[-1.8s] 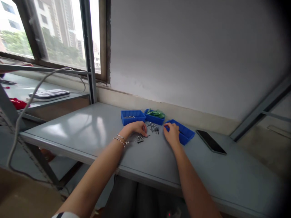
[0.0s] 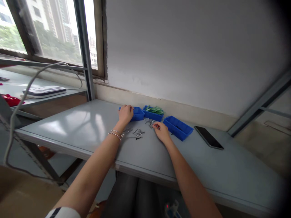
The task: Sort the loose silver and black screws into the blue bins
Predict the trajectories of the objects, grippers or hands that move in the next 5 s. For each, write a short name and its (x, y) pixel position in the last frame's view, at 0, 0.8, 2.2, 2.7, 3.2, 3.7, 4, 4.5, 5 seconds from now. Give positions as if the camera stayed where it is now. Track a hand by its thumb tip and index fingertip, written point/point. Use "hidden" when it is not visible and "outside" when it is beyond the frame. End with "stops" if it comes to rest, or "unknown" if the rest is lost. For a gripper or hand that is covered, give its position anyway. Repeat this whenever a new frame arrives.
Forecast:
left hand: (132, 108)/(132, 109) (139, 112)/(140, 110) (152, 122)/(149, 125) (152, 120)/(152, 122) (152, 120)/(152, 121) (153, 120)/(150, 124) (153, 119)/(151, 123) (150, 118)/(149, 120) (140, 109)/(139, 109)
right hand: (153, 126)/(152, 126) (143, 133)/(142, 127) (155, 126)/(155, 127) (155, 122)/(154, 125) (158, 119)/(156, 125) (158, 120)/(156, 125) (158, 120)/(156, 124) (154, 125)/(154, 125) (152, 128)/(151, 129)

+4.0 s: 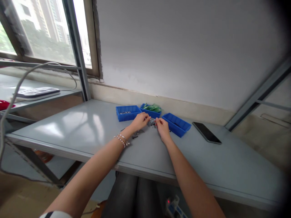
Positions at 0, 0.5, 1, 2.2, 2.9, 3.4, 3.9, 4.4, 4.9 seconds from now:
left hand: (150, 117)/(148, 121) (148, 116)/(147, 118) (137, 107)/(136, 108) (140, 114)/(141, 112) (142, 121)/(145, 118) (144, 123)/(147, 122) (146, 124)/(149, 124) (145, 125)/(148, 126) (144, 124)/(146, 126)
right hand: (156, 118)/(154, 122) (152, 123)/(152, 123) (150, 126)/(149, 127) (149, 127)/(148, 128) stops

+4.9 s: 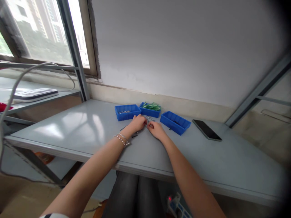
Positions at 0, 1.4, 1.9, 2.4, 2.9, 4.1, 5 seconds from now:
silver screw: (147, 122) (152, 120) (152, 119) (152, 118) (147, 113) hidden hidden
left hand: (144, 123)/(146, 125) (148, 121)/(149, 121) (150, 120)/(148, 124) (151, 117)/(148, 122) (147, 112)/(146, 116) (128, 109)/(128, 110) (147, 123)/(148, 122)
right hand: (149, 127)/(147, 128) (153, 119)/(153, 124) (154, 118)/(153, 123) (155, 117)/(155, 122) (153, 118)/(154, 120) (150, 122)/(150, 122) (148, 123)/(148, 125)

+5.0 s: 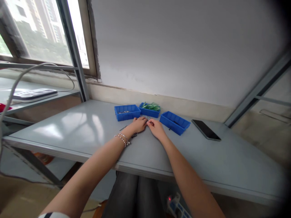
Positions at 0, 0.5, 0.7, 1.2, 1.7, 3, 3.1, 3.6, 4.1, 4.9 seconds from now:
silver screw: hidden hidden hidden (148, 120) (149, 119) (139, 106) (133, 102) hidden hidden hidden
small bunch of silver and black screws: (134, 134) (134, 134) (134, 134) (134, 134) (134, 134) (134, 134) (134, 134) (134, 134) (134, 132) (142, 130)
left hand: (147, 123)/(148, 122) (145, 122)/(148, 120) (147, 126)/(150, 125) (145, 123)/(146, 125) (146, 122)/(149, 122) (138, 106)/(139, 106) (132, 103)/(133, 102) (125, 110)/(127, 111) (123, 107)/(125, 105) (128, 107)/(131, 105)
right hand: (148, 123)/(147, 125) (147, 123)/(147, 126) (147, 123)/(147, 126) (147, 124)/(147, 126) (150, 121)/(150, 123) (149, 122)/(149, 123) (149, 122)/(149, 124) (145, 125)/(145, 124) (127, 138)/(123, 133) (142, 130)/(137, 131)

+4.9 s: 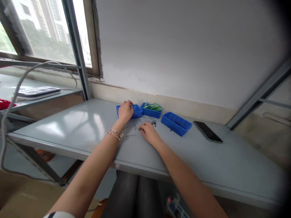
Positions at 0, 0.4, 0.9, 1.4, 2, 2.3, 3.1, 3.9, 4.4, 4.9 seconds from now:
silver screw: hidden hidden hidden (149, 119) (153, 119) (151, 118) (152, 115) (146, 108) hidden hidden
left hand: (130, 106)/(133, 104) (137, 108)/(139, 106) (139, 110)/(142, 108) (147, 116)/(148, 118) (151, 120)/(150, 124) (149, 116)/(146, 121) (148, 114)/(148, 117) (146, 109)/(145, 112) (124, 105)/(124, 105) (128, 110)/(129, 111)
right hand: (143, 130)/(138, 130) (145, 130)/(141, 127) (145, 128)/(141, 127) (151, 123)/(149, 121) (151, 123)/(151, 120) (152, 122)/(153, 119) (155, 116)/(153, 121) (155, 116)/(154, 119) (146, 126)/(147, 123) (145, 128)/(145, 125)

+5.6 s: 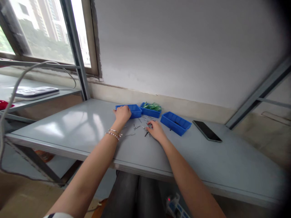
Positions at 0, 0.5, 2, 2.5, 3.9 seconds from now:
silver screw: hidden hidden (152, 120) (145, 115) hidden
left hand: (129, 110)/(129, 111) (129, 110)/(129, 111) (152, 123)/(152, 124) (144, 113)/(143, 113) (141, 120)/(139, 119)
right hand: (147, 128)/(147, 125) (145, 130)/(146, 128) (154, 121)/(152, 118) (151, 120)/(151, 119) (146, 131)/(148, 129)

